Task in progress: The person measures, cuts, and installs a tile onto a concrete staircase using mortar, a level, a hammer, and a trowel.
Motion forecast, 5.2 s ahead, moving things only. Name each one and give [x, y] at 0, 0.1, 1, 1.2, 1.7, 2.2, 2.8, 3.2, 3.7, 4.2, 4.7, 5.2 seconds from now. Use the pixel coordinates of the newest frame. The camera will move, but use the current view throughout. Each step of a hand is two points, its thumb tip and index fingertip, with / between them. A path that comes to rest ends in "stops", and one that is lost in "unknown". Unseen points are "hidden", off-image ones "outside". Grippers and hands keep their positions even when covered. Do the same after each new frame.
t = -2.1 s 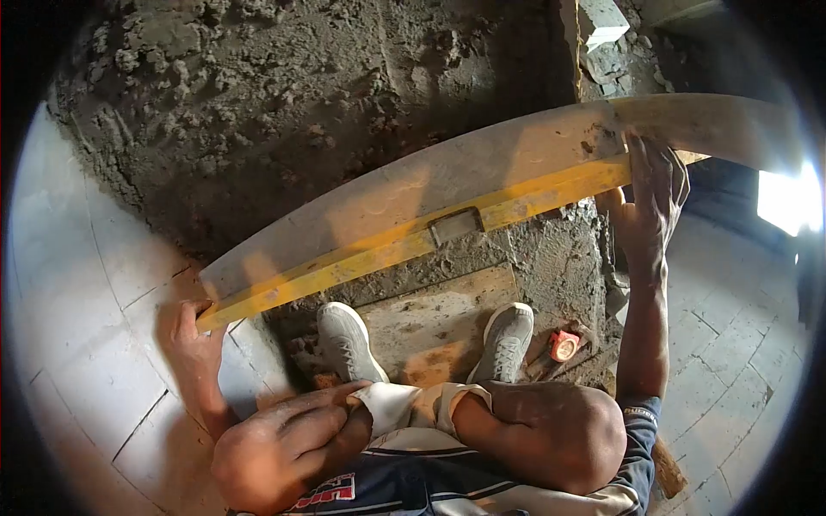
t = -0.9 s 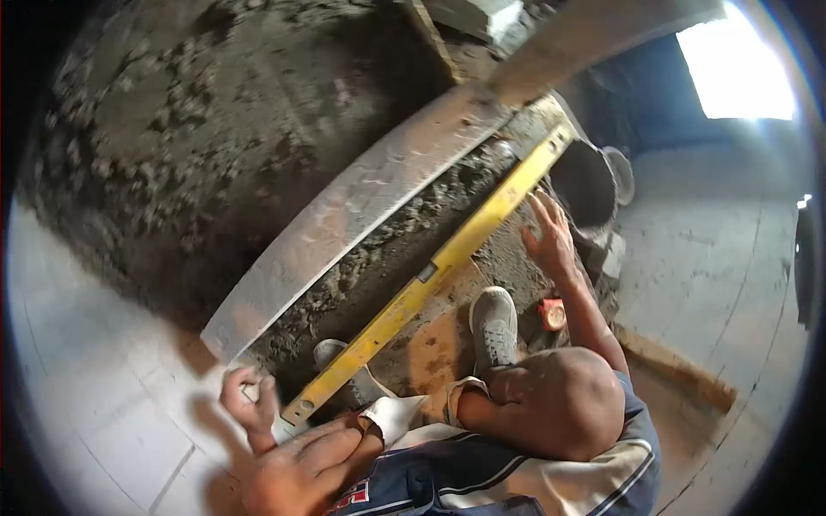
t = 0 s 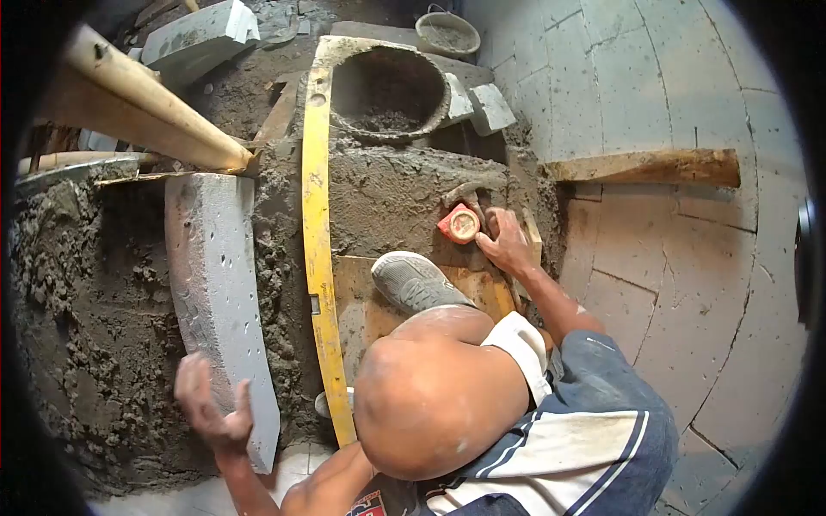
yellow spirit level: [316, 245] [316, 245] [355, 206] [375, 184] [476, 106] [563, 138] [543, 156] [535, 152] [524, 129] [518, 115] stops
red tape measure: [460, 224] [460, 224] [536, 229] [550, 230] stops
left hand: [241, 384]/[203, 362] [295, 364]/[264, 328] [366, 293]/[323, 256] [392, 225]/[351, 161] [376, 135]/[339, 81] [284, 291]/[266, 250] [229, 338]/[190, 304] [248, 388]/[184, 358] [241, 382]/[183, 358] [241, 381]/[184, 356] stops
right hand: [478, 235]/[489, 214] [470, 237]/[481, 206] [528, 198]/[547, 184] [390, 282]/[373, 245] [472, 48]/[481, 56] [553, 142]/[571, 129] [543, 166]/[554, 167] [546, 171]/[557, 167] [538, 202]/[546, 190] [544, 176]/[544, 167] [545, 171]/[545, 169] [486, 252]/[498, 236]

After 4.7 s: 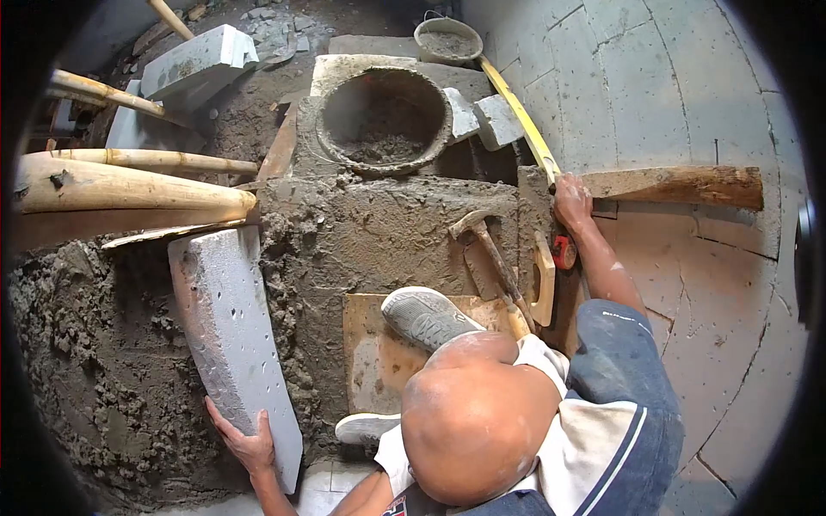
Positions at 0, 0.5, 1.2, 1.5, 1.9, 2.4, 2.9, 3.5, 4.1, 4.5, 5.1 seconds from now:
claw hammer: [494, 258] [494, 258] [493, 246] [506, 229] [490, 227] stops
trowel with wooden handle: [490, 280] [490, 280] [490, 280] [490, 280] [489, 286] [316, 305] [372, 126] [366, 142] [382, 118] [234, 234] [119, 409]
left hand: [259, 417]/[206, 398] [256, 414]/[204, 400] [256, 413]/[206, 399] [257, 414]/[206, 399] [256, 414]/[205, 399] [257, 413]/[200, 405] [259, 410]/[199, 404] [260, 410]/[206, 402] [292, 426]/[262, 413] [253, 416]/[206, 407] [230, 397]/[195, 388]
right hand: [558, 187]/[558, 185] [496, 282]/[509, 265] [496, 262]/[505, 252] [506, 252]/[518, 237] [505, 317]/[512, 302] [411, 287]/[424, 269] [433, 120]/[444, 118] [405, 136]/[409, 135] [449, 128]/[447, 112] [382, 203]/[380, 187] [149, 367]/[150, 381]

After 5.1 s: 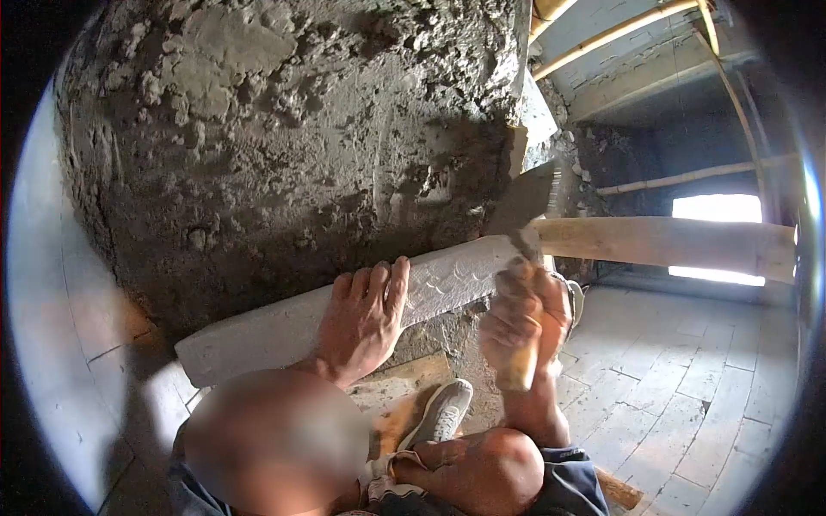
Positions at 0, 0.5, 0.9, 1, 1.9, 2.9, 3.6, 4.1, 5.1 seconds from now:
trowel with wooden handle: [523, 213] [582, 336] [548, 318] [548, 323] [536, 311] [569, 321] [462, 214] [463, 209] [583, 324]
left hand: [390, 306]/[400, 261] [398, 323]/[411, 260] [393, 323]/[404, 258] [390, 323]/[400, 257] [401, 322]/[410, 261] [325, 352]/[309, 289] [304, 335]/[303, 289] [299, 336]/[304, 290] [320, 344]/[314, 287]
right hand: [545, 275]/[525, 268] [577, 373]/[583, 363] [549, 335]/[550, 335] [548, 342]/[548, 341] [537, 343]/[539, 343] [581, 374]/[580, 362] [528, 233]/[513, 210] [554, 222]/[540, 213] [587, 350]/[591, 344]

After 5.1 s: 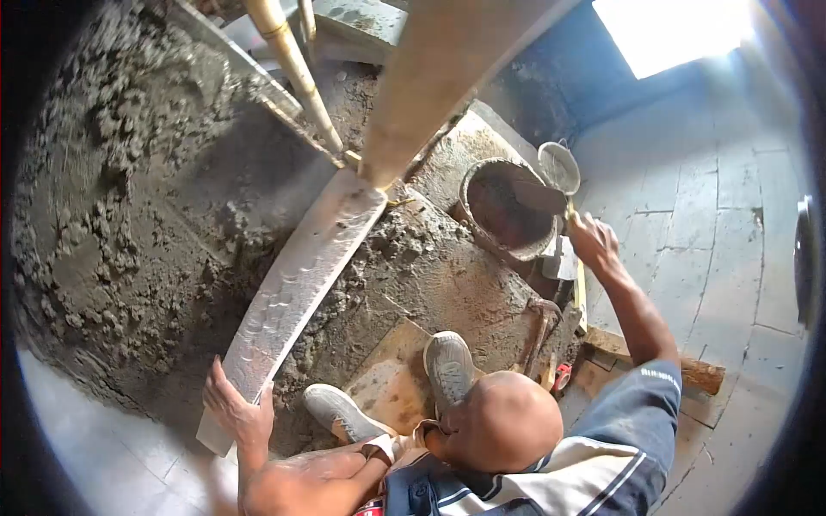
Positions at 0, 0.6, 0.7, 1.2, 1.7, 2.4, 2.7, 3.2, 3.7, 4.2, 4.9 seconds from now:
trowel with wooden handle: [545, 199] [543, 191] [537, 190] [455, 158] [613, 202] hidden hidden hidden hidden hidden hidden
mortar-caked orange bucket: [508, 209] [508, 209] [508, 209] [508, 209] [556, 216] [293, 372] [122, 321] [66, 341] hidden hidden [32, 224]
left hand: [262, 387]/[213, 358] [273, 388]/[215, 341] [277, 381]/[218, 336] [278, 406]/[205, 376] [214, 430]/[167, 404] [161, 368]/[170, 374] [127, 401]/[117, 340] [109, 426]/[109, 362] unknown
right hand: [570, 223]/[573, 214] [563, 225]/[565, 223] [537, 232]/[546, 232] [477, 204]/[483, 204] [628, 218]/[619, 219] unknown

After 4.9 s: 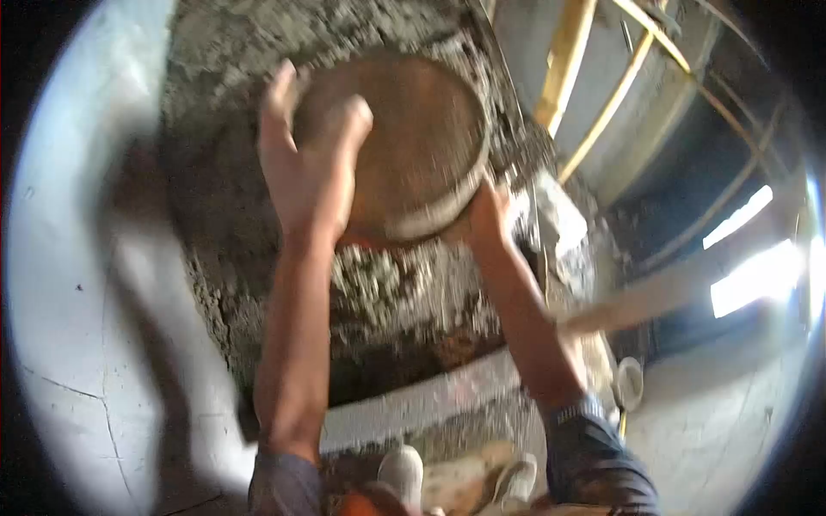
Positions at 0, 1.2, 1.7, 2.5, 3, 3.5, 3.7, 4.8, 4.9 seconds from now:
trowel with wooden handle: hidden [399, 179] [262, 322] [418, 357] [542, 369] [659, 451] [636, 466] [603, 460] [599, 462]
mortar-caked orange bucket: [394, 148] [275, 270] [277, 322] [347, 382] [512, 364] [596, 410] [604, 427] [602, 448] [601, 449]
left hand: [359, 111]/[291, 71] [237, 337]/[260, 305] [301, 403]/[323, 377] [505, 495]/[500, 483] outside [573, 383]/[585, 397] [590, 394]/[580, 409] [602, 442]/[610, 421] [602, 443]/[608, 425]
right hand: [479, 165]/[470, 174] [473, 247]/[496, 193] [359, 330]/[332, 309] [379, 316]/[377, 306] [591, 335]/[587, 320] [652, 466]/[651, 457] [631, 476]/[628, 467] [594, 482]/[597, 474] [593, 491]/[599, 479]

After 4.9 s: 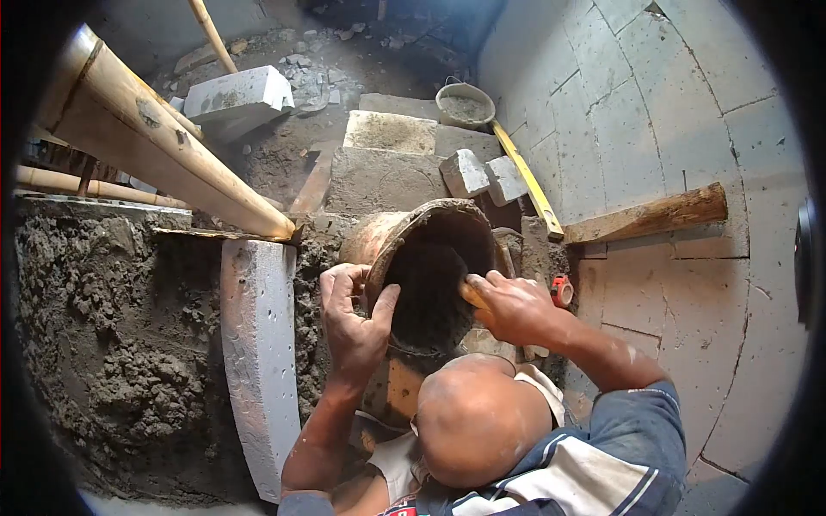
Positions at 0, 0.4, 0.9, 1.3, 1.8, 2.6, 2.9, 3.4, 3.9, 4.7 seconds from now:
trowel with wooden handle: [449, 276] [442, 286] hidden hidden hidden [198, 408] [157, 477] outside outside [119, 484]
mortar-caked orange bucket: [423, 273] [427, 270] [361, 294] [379, 287] [373, 302] [138, 440] [133, 475] outside outside [119, 508]
left hand: [394, 289]/[372, 269] [401, 278]/[388, 263] [374, 263]/[341, 254] [376, 268]/[361, 246] [369, 333]/[361, 285] [129, 473]/[98, 453] [123, 504]/[105, 497] unknown
right hand: [480, 313]/[477, 287] [474, 304]/[469, 284] [468, 292]/[449, 264] [474, 273]/[455, 250] [478, 294]/[471, 268] [274, 427]/[256, 390] outside/[199, 450] outside outside [129, 488]/[120, 476]

